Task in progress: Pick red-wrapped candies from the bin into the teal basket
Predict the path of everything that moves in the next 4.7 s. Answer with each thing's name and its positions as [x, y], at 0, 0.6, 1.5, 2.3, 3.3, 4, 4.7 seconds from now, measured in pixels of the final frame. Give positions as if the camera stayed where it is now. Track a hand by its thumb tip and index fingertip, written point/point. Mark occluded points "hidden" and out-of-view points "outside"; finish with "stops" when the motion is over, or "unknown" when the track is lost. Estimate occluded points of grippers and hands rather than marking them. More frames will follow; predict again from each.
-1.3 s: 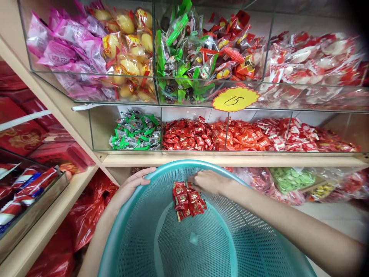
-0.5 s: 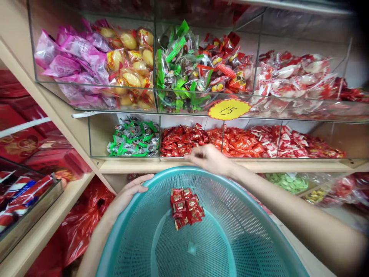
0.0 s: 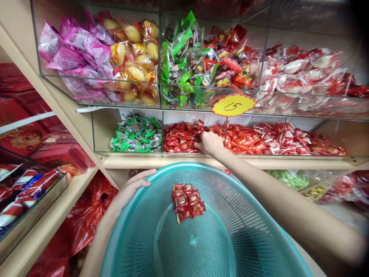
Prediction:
red-wrapped candy: hidden [200, 167] [163, 216] [165, 218] [167, 218] [163, 222] [165, 223]
red-wrapped candy: hidden hidden hidden hidden [189, 137] [162, 211] [167, 213]

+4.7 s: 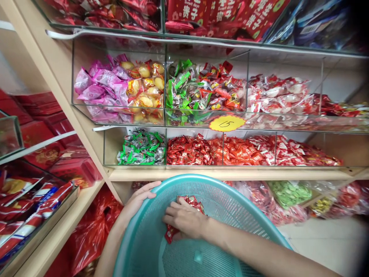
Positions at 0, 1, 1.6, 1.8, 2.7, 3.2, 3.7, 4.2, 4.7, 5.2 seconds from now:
red-wrapped candy: [171, 226] hidden [171, 219] [171, 220] [171, 220] [172, 220] [171, 219] [171, 221] hidden hidden
red-wrapped candy: hidden hidden hidden hidden hidden hidden [200, 146] [202, 150] [173, 220] [171, 222]
right hand: [171, 240]/[168, 224] [198, 151]/[201, 148] [199, 147]/[197, 147] [198, 146]/[197, 146] [200, 146]/[200, 145] [199, 149]/[200, 146] [198, 149]/[199, 143] [200, 153]/[201, 148] [173, 226]/[171, 217] [175, 241]/[173, 226]

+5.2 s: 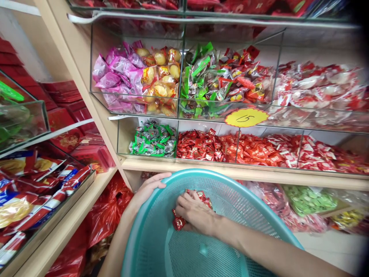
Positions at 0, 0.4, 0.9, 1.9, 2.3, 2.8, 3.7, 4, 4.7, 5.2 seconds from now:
teal plastic basket: [206, 234] [209, 229] [209, 226] [207, 221] [208, 223] [208, 236] [207, 230] [206, 226] [207, 231] [207, 238]
red-wrapped candy: hidden hidden hidden [191, 149] [193, 150] [185, 175] hidden hidden hidden hidden
red-wrapped candy: hidden hidden hidden hidden hidden hidden hidden [184, 150] [193, 143] [181, 202]
right hand: [181, 230]/[180, 216] [184, 230]/[181, 212] [182, 233]/[182, 211] [197, 154]/[187, 151] [196, 155]/[194, 150] [187, 179]/[187, 176] [180, 168]/[183, 171] [191, 150]/[182, 147] [191, 146]/[192, 141] [185, 213]/[183, 211]

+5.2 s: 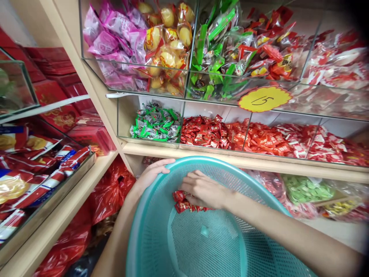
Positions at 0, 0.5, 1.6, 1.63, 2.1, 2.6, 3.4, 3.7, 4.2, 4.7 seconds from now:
red-wrapped candy: hidden hidden [193, 136] [194, 135] [203, 137] [188, 200] [185, 217] [184, 213] [189, 212] [188, 211]
right hand: [187, 197]/[185, 196] [183, 190]/[182, 189] [189, 135]/[196, 137] [190, 134]/[197, 136] [203, 137]/[210, 141] [186, 213]/[192, 209] [187, 220]/[194, 217] [187, 213]/[192, 214] [201, 146]/[205, 150] [203, 146]/[211, 146]

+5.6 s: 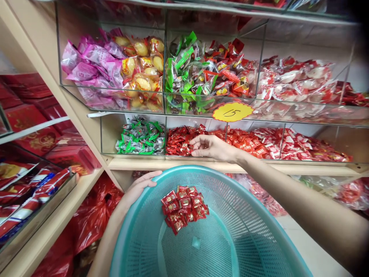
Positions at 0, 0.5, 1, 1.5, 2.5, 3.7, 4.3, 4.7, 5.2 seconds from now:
teal plastic basket: [200, 229] [199, 232] [200, 230] [199, 216] [196, 209] [197, 222] [198, 216] stops
red-wrapped candy: [192, 147] [184, 183] [182, 190] [181, 191] [182, 189] hidden hidden hidden hidden
red-wrapped candy: hidden hidden hidden hidden [190, 148] [189, 187] [186, 187] [187, 189] hidden
right hand: [193, 156]/[191, 147] [187, 188]/[180, 180] [184, 193]/[180, 189] [186, 157]/[186, 160] [190, 152]/[191, 150] [194, 189]/[192, 188] [190, 192]/[188, 188] [189, 165]/[193, 171] [190, 146]/[185, 133]

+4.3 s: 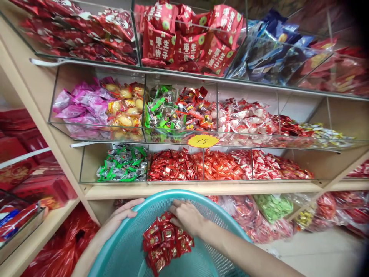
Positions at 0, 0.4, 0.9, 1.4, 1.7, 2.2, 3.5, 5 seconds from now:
teal plastic basket: [179, 251] [179, 252] [179, 251] [180, 259] [181, 263] [180, 263] [180, 258] [184, 261]
red-wrapped candy: hidden hidden hidden [175, 165] [177, 166] [176, 195] hidden hidden
right hand: [172, 221]/[171, 216] [169, 192]/[174, 197] [173, 170]/[169, 158] [174, 167]/[174, 165] [177, 169]/[178, 168] [176, 198]/[175, 197] [173, 197]/[179, 192] [191, 216]/[182, 205]

